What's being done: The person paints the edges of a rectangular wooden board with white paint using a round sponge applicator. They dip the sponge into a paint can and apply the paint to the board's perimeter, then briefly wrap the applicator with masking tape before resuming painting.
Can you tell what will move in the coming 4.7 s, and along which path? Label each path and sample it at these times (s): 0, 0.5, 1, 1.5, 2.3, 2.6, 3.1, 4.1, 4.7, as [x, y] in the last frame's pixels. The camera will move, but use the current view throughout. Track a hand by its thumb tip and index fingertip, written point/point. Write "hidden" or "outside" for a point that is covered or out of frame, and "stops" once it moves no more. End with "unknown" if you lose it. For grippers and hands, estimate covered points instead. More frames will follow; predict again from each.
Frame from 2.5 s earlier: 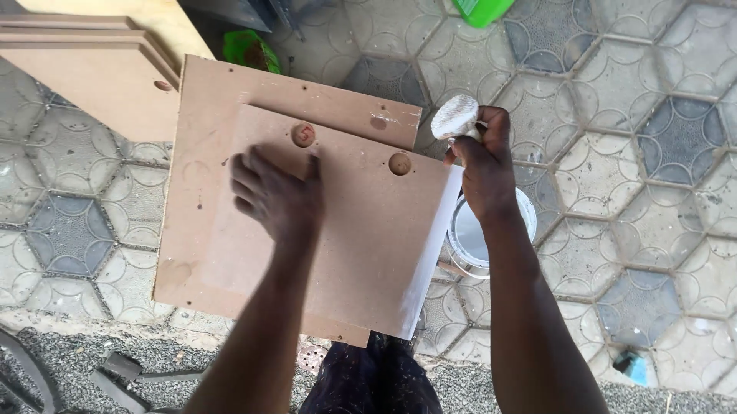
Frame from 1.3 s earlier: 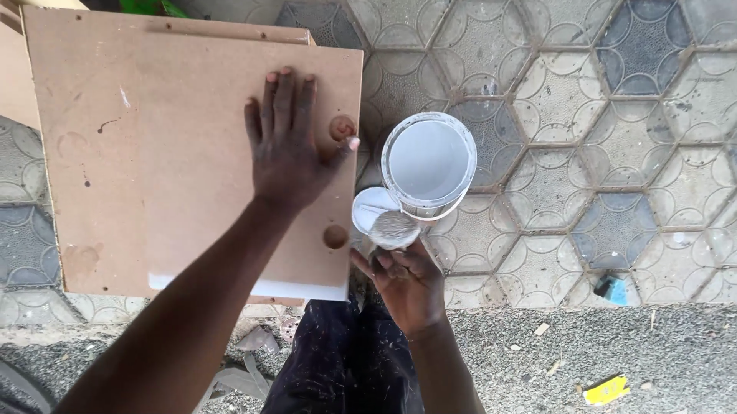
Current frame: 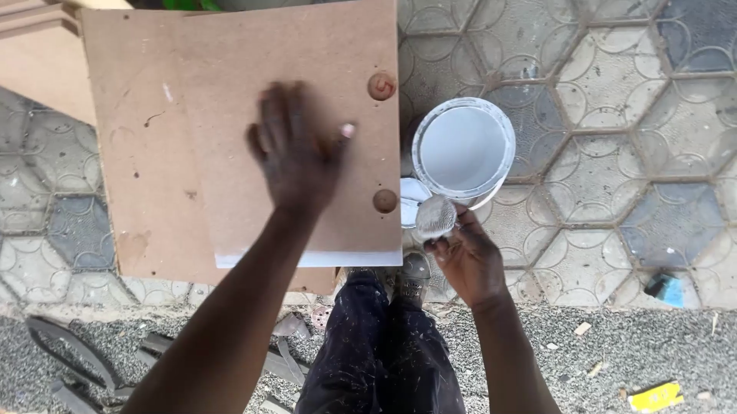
rectangular MDF board with two hinge holes and white edges: [299, 138] [311, 136] [315, 127] [316, 123] [311, 120] [311, 124] [312, 123] [302, 124] [302, 127]
round sponge paint applicator: [435, 219] [420, 218] [419, 265] [418, 306] [416, 256] [409, 169] [412, 182] [414, 28] [413, 38]
left hand: [350, 133]/[295, 84] [342, 125]/[297, 82] [351, 118]/[300, 81] [353, 115]/[303, 80] [359, 122]/[307, 80] stops
right hand: [457, 223]/[446, 202] [420, 217]/[420, 212] [430, 277]/[432, 262] [430, 311]/[421, 297] [428, 263]/[419, 261] [421, 179]/[417, 170] [429, 191]/[421, 183] [431, 24]/[426, 36] [427, 42]/[425, 53]

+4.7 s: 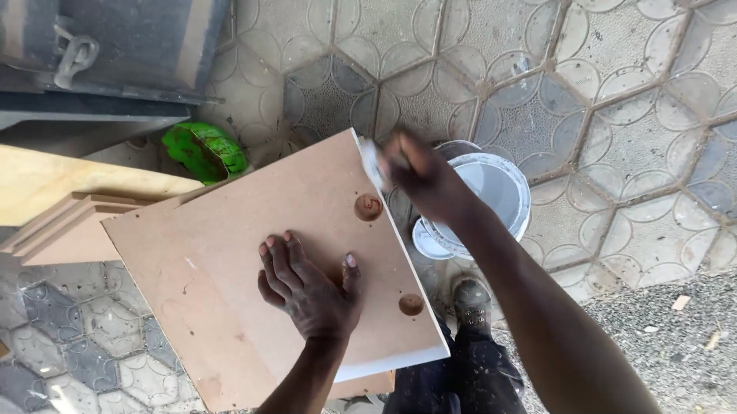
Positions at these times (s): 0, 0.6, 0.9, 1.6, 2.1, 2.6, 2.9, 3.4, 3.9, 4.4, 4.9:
round sponge paint applicator: [373, 162] [464, 189] [462, 179] [444, 205] [461, 205] [448, 212] [454, 204] [442, 215] [423, 231] [399, 201] [348, 63]
right hand: [387, 161]/[390, 170] [469, 201]/[455, 199] [464, 183]/[454, 186] [458, 205]/[451, 204] [480, 215]/[474, 214] [460, 207]/[453, 219] [470, 216]/[456, 214] [456, 205]/[455, 211] [437, 239]/[435, 226] [413, 201]/[411, 210] [353, 68]/[357, 46]

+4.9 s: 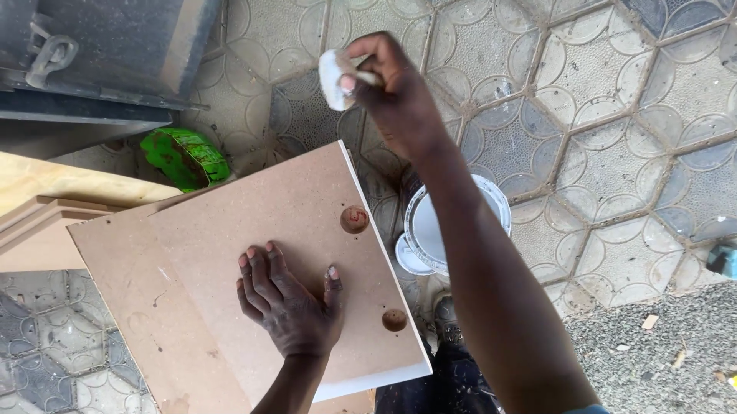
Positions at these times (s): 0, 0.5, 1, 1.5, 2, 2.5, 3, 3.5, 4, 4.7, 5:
round sponge paint applicator: [337, 79] [388, 167] [310, 126] [406, 350] [323, 96] [378, 197] [451, 330] [383, 163] [403, 263] [430, 335] [455, 275]
right hand: [342, 84]/[347, 64] [396, 164]/[398, 152] [303, 131]/[308, 115] [411, 362]/[400, 357] [324, 87]/[322, 60] [388, 191]/[384, 190] [467, 328]/[461, 329] [397, 172]/[388, 158] [410, 244]/[409, 259] [429, 327]/[429, 331] [472, 268]/[459, 250]

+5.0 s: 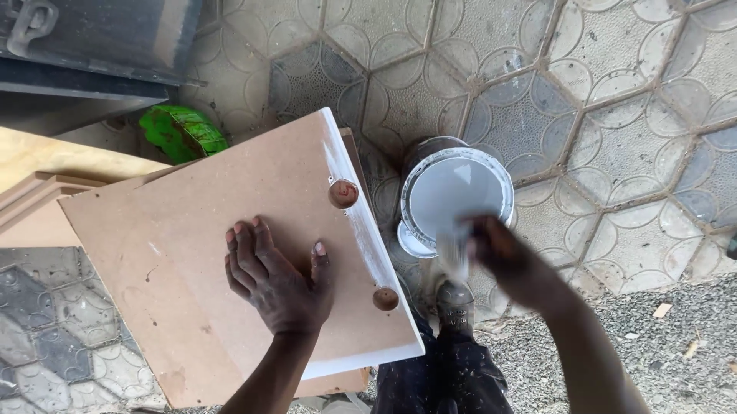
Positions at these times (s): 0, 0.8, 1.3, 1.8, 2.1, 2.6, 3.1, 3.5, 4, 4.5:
rectangular MDF board with two hinge holes and white edges: [279, 262] [281, 259] [278, 258] [278, 260] [279, 257] [276, 262] [273, 262] [264, 270] [275, 261] [260, 274]
round sponge paint applicator: [453, 253] [374, 183] [377, 213] [409, 288] [425, 325] [434, 283] outside [341, 164] [300, 248] [302, 243]
left hand: [322, 245]/[259, 218] [318, 242]/[255, 220] [321, 241]/[258, 217] [321, 241]/[258, 215] [319, 240]/[258, 215] [313, 241]/[255, 218] [311, 243]/[250, 221] [306, 245]/[244, 222] [229, 240]/[174, 263] [187, 242]/[192, 255]
right hand: [470, 245]/[457, 227] [383, 176]/[363, 178] [374, 213]/[349, 213] [414, 278]/[388, 288] [427, 312]/[402, 321] [435, 286]/[432, 245] outside [365, 179]/[348, 170] [304, 271]/[325, 234] [307, 258]/[326, 225]

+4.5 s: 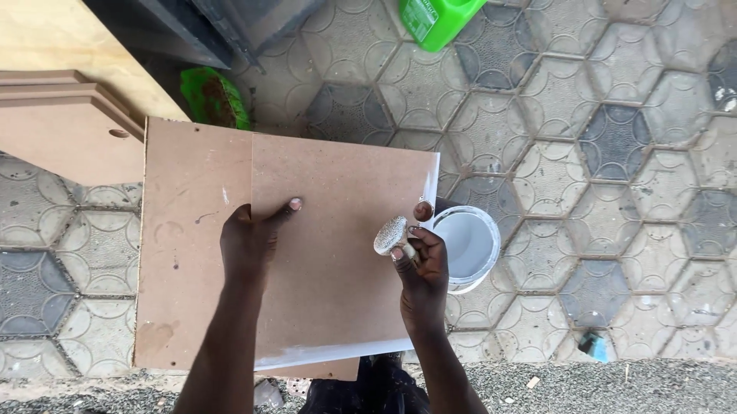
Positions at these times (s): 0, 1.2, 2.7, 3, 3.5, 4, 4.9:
rectangular MDF board with two hinge holes and white edges: [340, 250] [542, 338] [361, 268] [364, 267] [365, 263] [369, 262] [574, 318]
round sponge paint applicator: [391, 236] outside [441, 221] [409, 146] [423, 178] [495, 305] [663, 374]
left hand: [298, 203]/[274, 215] [533, 375]/[567, 389] [351, 340]/[374, 328] [352, 332]/[376, 323] [353, 327]/[374, 326] [353, 330]/[378, 325] [624, 391]/[600, 410]
right hand: [396, 247]/[414, 228] outside [452, 217]/[441, 217] [413, 128]/[410, 161] [425, 183]/[429, 179] [494, 304]/[506, 310] [675, 401]/[690, 399]

